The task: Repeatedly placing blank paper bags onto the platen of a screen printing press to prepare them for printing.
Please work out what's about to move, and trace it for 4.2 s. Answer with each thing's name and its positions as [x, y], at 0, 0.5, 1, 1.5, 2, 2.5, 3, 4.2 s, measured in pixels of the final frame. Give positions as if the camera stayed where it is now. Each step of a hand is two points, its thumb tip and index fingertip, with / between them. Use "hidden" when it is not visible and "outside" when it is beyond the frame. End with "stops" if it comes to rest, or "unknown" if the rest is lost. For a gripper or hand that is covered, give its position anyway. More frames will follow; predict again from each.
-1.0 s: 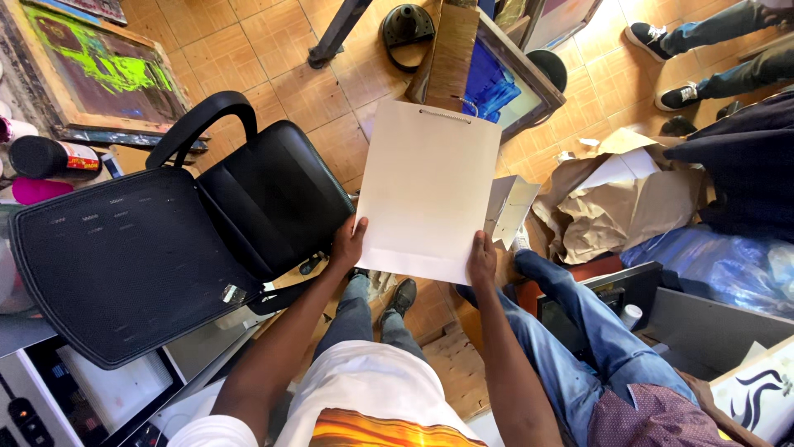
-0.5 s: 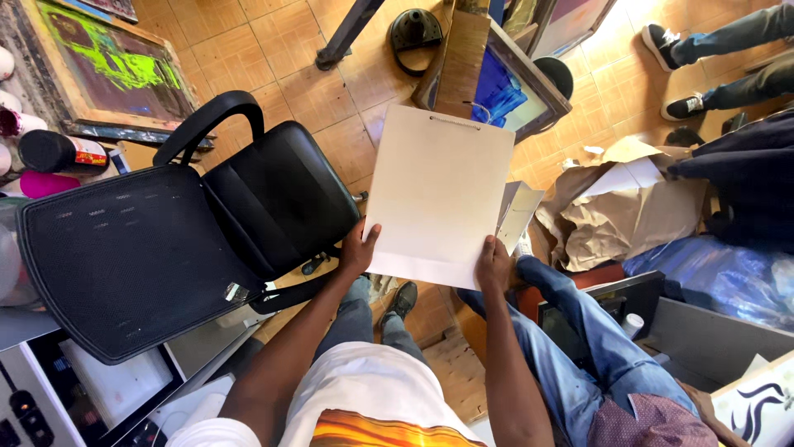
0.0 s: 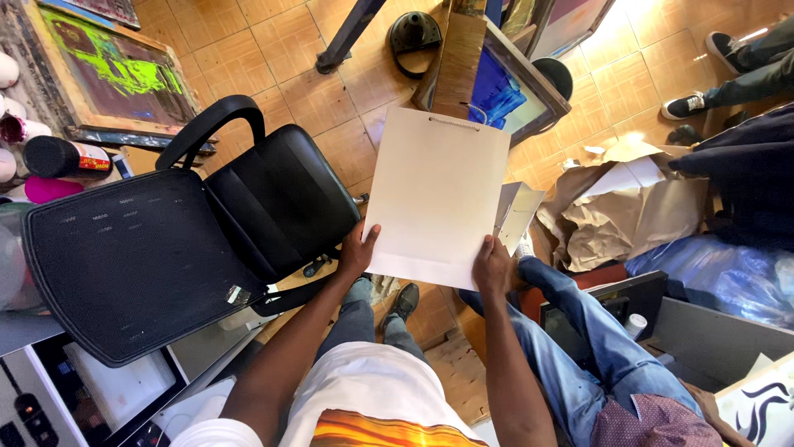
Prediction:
white paper bag: [437, 196] [440, 192] [446, 193] [461, 193] [475, 224] stops
white paper bag: [519, 215] [519, 215] [519, 215] [519, 215] [519, 215] [519, 215] [513, 224] [449, 372]
left hand: [378, 222]/[373, 214] [394, 223]/[368, 196] [438, 188]/[438, 149] [424, 240]/[429, 207] [403, 355]/[395, 343] [356, 332]/[349, 333] [316, 319]/[315, 321] [424, 339]/[410, 322]
right hand: [493, 234]/[484, 246] [457, 229]/[477, 211] [431, 189]/[448, 149] [423, 245]/[432, 214] [486, 324]/[486, 313] [465, 316]/[470, 310] [483, 239]/[494, 232] [462, 346]/[470, 340]

